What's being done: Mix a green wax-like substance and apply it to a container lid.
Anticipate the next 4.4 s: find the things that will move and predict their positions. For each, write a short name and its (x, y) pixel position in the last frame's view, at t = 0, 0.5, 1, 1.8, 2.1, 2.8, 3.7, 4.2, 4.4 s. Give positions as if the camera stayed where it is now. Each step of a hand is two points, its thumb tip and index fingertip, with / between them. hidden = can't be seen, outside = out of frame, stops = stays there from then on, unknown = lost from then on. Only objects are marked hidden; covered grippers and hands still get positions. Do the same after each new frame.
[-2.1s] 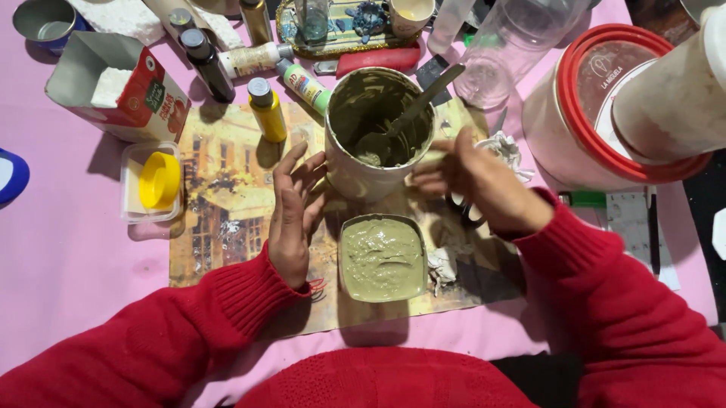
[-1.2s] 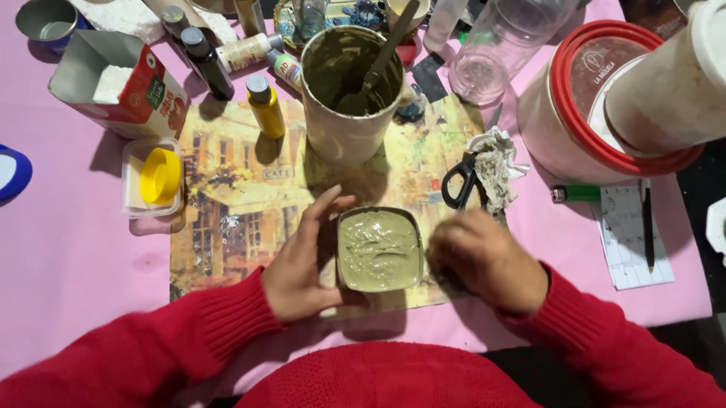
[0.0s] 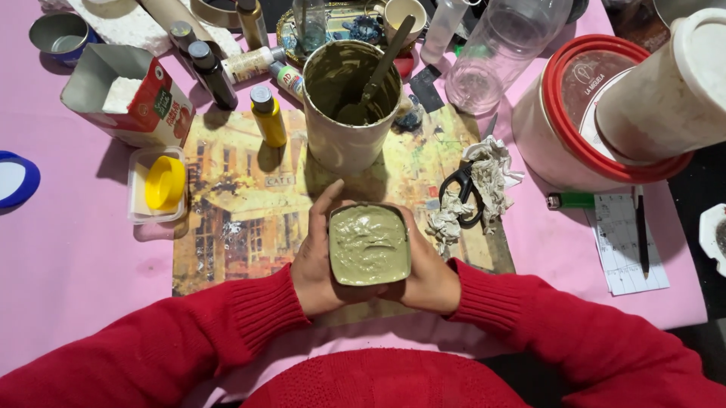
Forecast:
square container of green paste: (369, 245) (371, 249) (371, 257) (288, 204) (279, 187) (314, 210) stops
small crumpled paper tissue: (448, 220) (448, 220) (448, 220) (446, 210) (474, 217) hidden hidden (477, 148) (477, 148)
left hand: (328, 203)/(358, 196) (370, 269)/(345, 191) (391, 300)/(348, 198) (294, 234)/(274, 156) (257, 185)/(241, 130) (418, 266)/(395, 251) (379, 328)/(439, 310) (43, 176)/(13, 169) (171, 191)/(154, 180)
right hand: (363, 288)/(376, 204) (362, 289)/(376, 210) (362, 300)/(376, 217) (440, 235)/(438, 213) (452, 219)/(452, 202) (397, 292)/(421, 277) (438, 293)/(449, 269) (455, 217)/(451, 182) (447, 228)/(436, 195)

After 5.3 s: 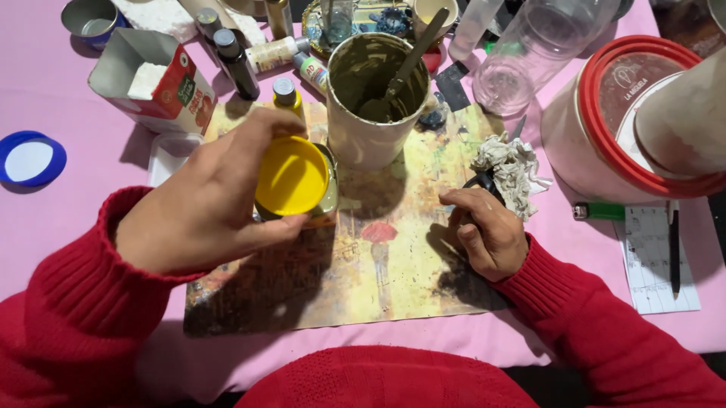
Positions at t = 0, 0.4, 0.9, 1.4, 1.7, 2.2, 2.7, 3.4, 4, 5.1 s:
yellow plastic lid: (292, 176) (291, 176) (291, 175) (293, 175) (294, 175) (292, 175) (346, 237) (396, 298) (397, 265) (409, 292)
small white cup: (436, 12) (436, 12) (436, 12) (436, 12) (436, 12) (436, 12) (436, 12) (430, 17) (464, 35) (431, 206)
left hand: (312, 220)/(302, 131) (308, 220)/(308, 138) (308, 221)/(311, 143) (309, 219)/(313, 145) (311, 221)/(313, 146) (308, 218)/(310, 146) (343, 311)/(328, 188) (379, 301)/(396, 272) (371, 279)/(378, 277) (386, 310)/(394, 299)
right hand: (460, 225)/(448, 194) (459, 222)/(448, 193) (459, 222)/(448, 192) (459, 222)/(446, 193) (458, 223)/(447, 194) (457, 222)/(446, 194) (465, 191)/(468, 166) (417, 37)/(428, 30) (457, 55)/(468, 62) (422, 260)/(423, 216)

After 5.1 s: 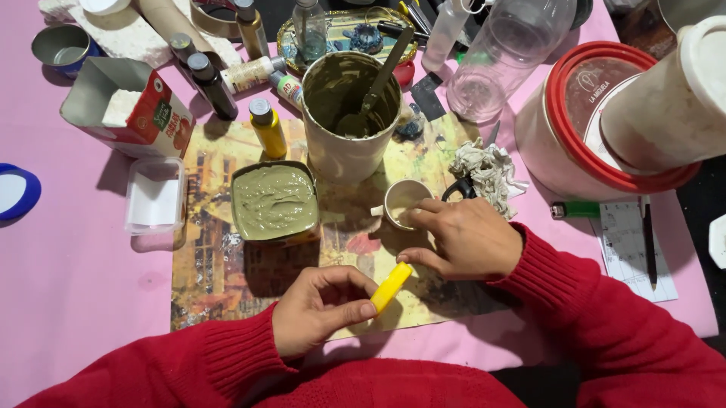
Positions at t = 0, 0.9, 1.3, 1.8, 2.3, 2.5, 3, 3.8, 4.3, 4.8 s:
yellow plastic lid: (389, 289) (389, 259) (395, 256) (398, 265) (403, 238) (401, 233) (393, 245) (397, 247) (397, 252) (408, 259)
left hand: (370, 310)/(378, 298) (373, 289)/(381, 274) (378, 290)/(385, 276) (380, 299)/(389, 285) (373, 281)/(391, 262) (376, 278)/(393, 257) (372, 294)/(379, 277) (378, 284)/(388, 269) (383, 292)/(383, 275) (375, 310)/(395, 285)
right hand: (404, 258)/(403, 215) (442, 233)/(423, 209) (425, 298)/(408, 255) (423, 293)/(413, 250) (460, 223)/(407, 226) (468, 249)/(416, 223) (429, 367)/(410, 256) (437, 345)/(394, 266) (436, 284)/(409, 221) (429, 288)/(420, 226)

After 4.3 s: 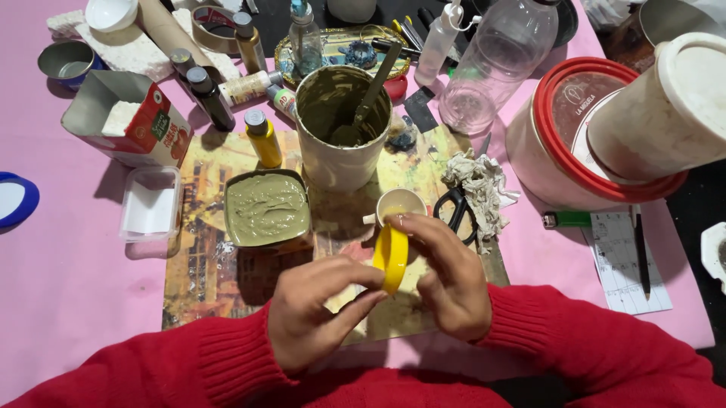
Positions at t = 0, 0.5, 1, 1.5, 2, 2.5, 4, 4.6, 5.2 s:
yellow plastic lid: (391, 258) (402, 265) (402, 266) (388, 271) (393, 269) (391, 269) (388, 274) (395, 275) (395, 268)
left hand: (378, 297)/(378, 281) (370, 316)/(389, 290) (366, 290)/(386, 270) (376, 309)/(379, 293) (374, 304)/(378, 292) (374, 307)/(380, 294) (371, 308)/(375, 297) (377, 325)/(386, 308) (375, 318)/(387, 302)
right hand: (428, 289)/(402, 228) (422, 293)/(413, 232) (406, 306)/(396, 227) (392, 313)/(388, 239) (403, 289)/(400, 263) (414, 299)/(402, 283) (403, 285)/(398, 254) (417, 251)/(395, 238) (392, 311)/(402, 274)

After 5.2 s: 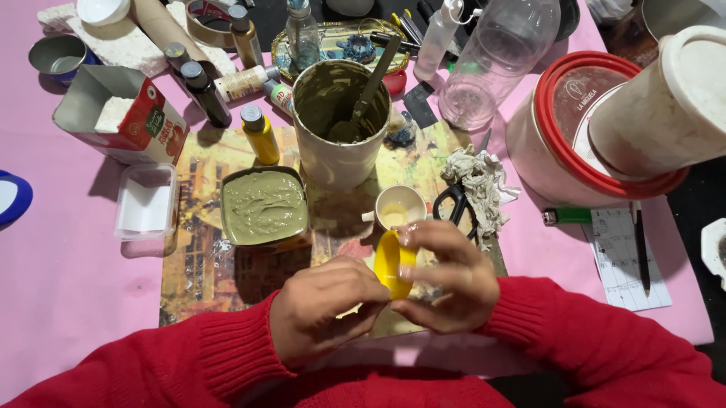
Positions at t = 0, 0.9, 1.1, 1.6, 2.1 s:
yellow plastic lid: (395, 264) (392, 276) (390, 279) (395, 274) (397, 277)
left hand: (375, 315)/(387, 298) (392, 329)/(393, 301) (390, 333)/(392, 309) (372, 320)/(387, 298) (375, 321)/(389, 302)
right hand: (391, 307)/(402, 271) (402, 315)/(390, 253) (403, 311)/(386, 252) (409, 267)/(380, 249) (399, 322)/(400, 250)

